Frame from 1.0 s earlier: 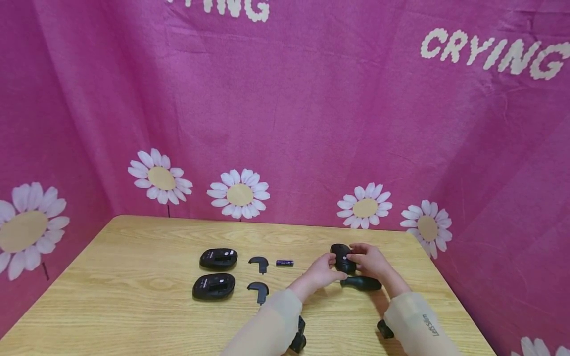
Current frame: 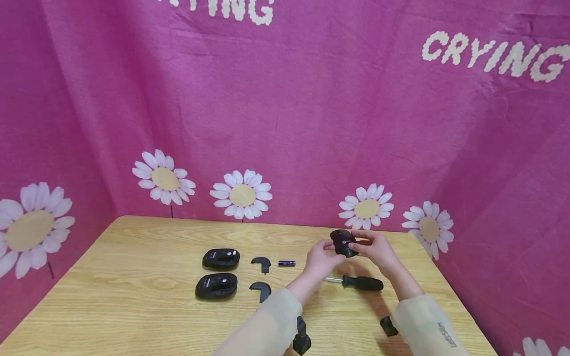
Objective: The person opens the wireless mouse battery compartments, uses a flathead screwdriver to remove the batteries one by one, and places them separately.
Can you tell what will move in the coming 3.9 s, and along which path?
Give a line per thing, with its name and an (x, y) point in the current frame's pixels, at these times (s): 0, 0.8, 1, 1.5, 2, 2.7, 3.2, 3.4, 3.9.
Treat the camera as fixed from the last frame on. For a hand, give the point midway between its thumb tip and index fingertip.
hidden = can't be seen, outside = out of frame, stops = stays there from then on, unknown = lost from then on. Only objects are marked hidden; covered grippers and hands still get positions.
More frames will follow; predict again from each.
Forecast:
black wireless mouse: (344, 243) (337, 234) (336, 232) (330, 224) (322, 224) (309, 242) (299, 257) (292, 264) (281, 281)
left hand: (341, 245) (331, 236) (329, 232) (323, 225) (314, 225) (299, 242) (290, 257) (284, 263) (275, 276)
right hand: (350, 235) (345, 229) (344, 226) (340, 220) (335, 224) (323, 244) (315, 259) (309, 266) (299, 281)

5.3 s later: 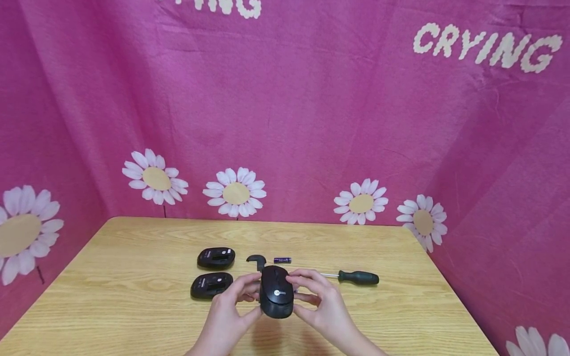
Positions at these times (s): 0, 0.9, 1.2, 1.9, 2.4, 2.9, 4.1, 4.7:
black wireless mouse: (276, 292) (277, 296) (276, 295) (276, 300) (276, 305) (274, 309) (272, 318) (273, 318)
black battery cover: hidden hidden hidden (278, 282) (278, 284) (276, 287) (275, 296) (276, 295)
right hand: (291, 288) (293, 290) (292, 291) (290, 293) (290, 297) (289, 298) (279, 296) (281, 293)

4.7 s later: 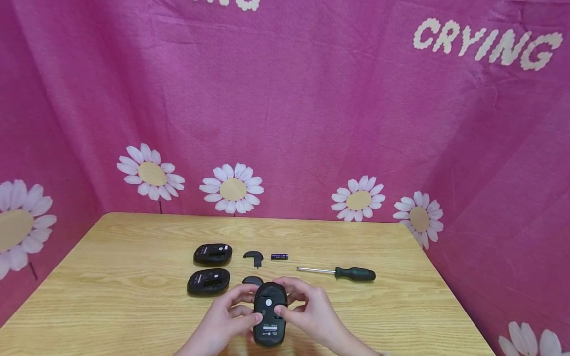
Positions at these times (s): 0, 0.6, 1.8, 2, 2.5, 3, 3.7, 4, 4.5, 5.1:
black wireless mouse: (270, 314) (268, 317) (244, 318) (235, 313) (218, 311) (204, 312) (203, 312) (203, 311) (206, 308) (212, 305)
black battery cover: (273, 292) (272, 289) (271, 278) (268, 282) (259, 300) (255, 314) (254, 315) (253, 315) (254, 315) (256, 321)
blue AA battery: hidden (277, 318) (252, 311) (243, 306) (226, 304) (212, 303) (211, 303) (211, 302) (214, 298) (221, 295)
left hand: (267, 294) (264, 297) (243, 297) (234, 294) (217, 293) (206, 293) (205, 292) (204, 291) (207, 288) (214, 284)
right hand: (278, 290) (277, 285) (277, 270) (274, 276) (263, 296) (262, 308) (263, 308) (263, 308) (264, 305) (271, 285)

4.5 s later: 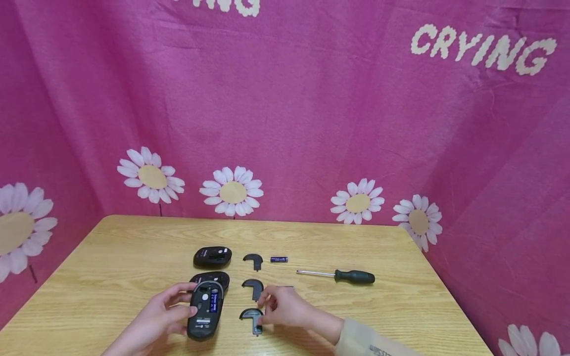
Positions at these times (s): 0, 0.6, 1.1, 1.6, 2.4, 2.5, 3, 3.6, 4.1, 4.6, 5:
black wireless mouse: (206, 311) (212, 307) (222, 305) (237, 313) (249, 321) (249, 321) (260, 306) (266, 297) (267, 299) (263, 298) (255, 297)
blue AA battery: (214, 301) (221, 298) (232, 296) (248, 309) (261, 323) (260, 323) (271, 311) (275, 302) (276, 304) (272, 302) (264, 301)
left hand: (206, 290) (213, 286) (224, 281) (241, 287) (256, 295) (256, 295) (259, 279) (267, 289) (272, 291) (268, 288) (261, 287)
right hand: (264, 308) (271, 287) (276, 273) (272, 280) (267, 297) (267, 297) (278, 286) (283, 281) (284, 283) (289, 278) (306, 265)

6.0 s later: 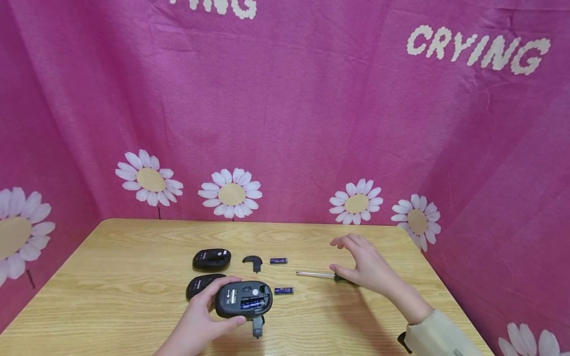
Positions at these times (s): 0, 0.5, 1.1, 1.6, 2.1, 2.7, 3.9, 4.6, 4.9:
black wireless mouse: (244, 300) (242, 300) (244, 305) (243, 306) (240, 305) (236, 298) (235, 293) (240, 292) (241, 293)
green-handled flathead screwdriver: (338, 276) (338, 276) (339, 276) (339, 276) (339, 272) (339, 257) (327, 255) (316, 277) (315, 280)
blue AA battery: (253, 303) (251, 305) (252, 310) (253, 311) (249, 310) (244, 302) (244, 295) (249, 295) (250, 298)
left hand: (251, 288) (250, 290) (249, 294) (250, 294) (247, 293) (242, 290) (241, 283) (246, 284) (248, 285)
right hand: (333, 253) (334, 262) (340, 272) (340, 273) (339, 270) (341, 256) (329, 254) (320, 276) (318, 279)

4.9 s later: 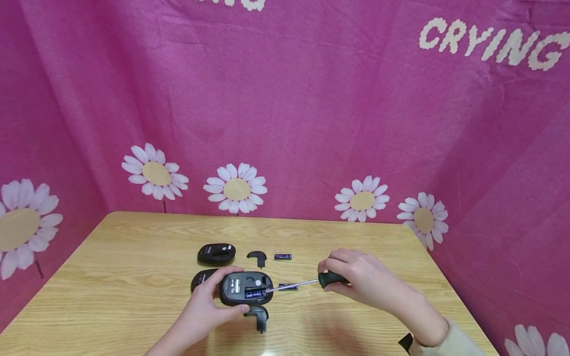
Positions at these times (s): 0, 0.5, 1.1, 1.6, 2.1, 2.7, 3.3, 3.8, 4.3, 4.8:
green-handled flathead screwdriver: (323, 280) (324, 279) (319, 281) (319, 283) (322, 284) (322, 286) (315, 290) (312, 294) (311, 293) (322, 280)
right hand: (324, 277) (324, 276) (320, 277) (319, 280) (322, 281) (324, 284) (317, 288) (314, 290) (313, 290) (323, 277)

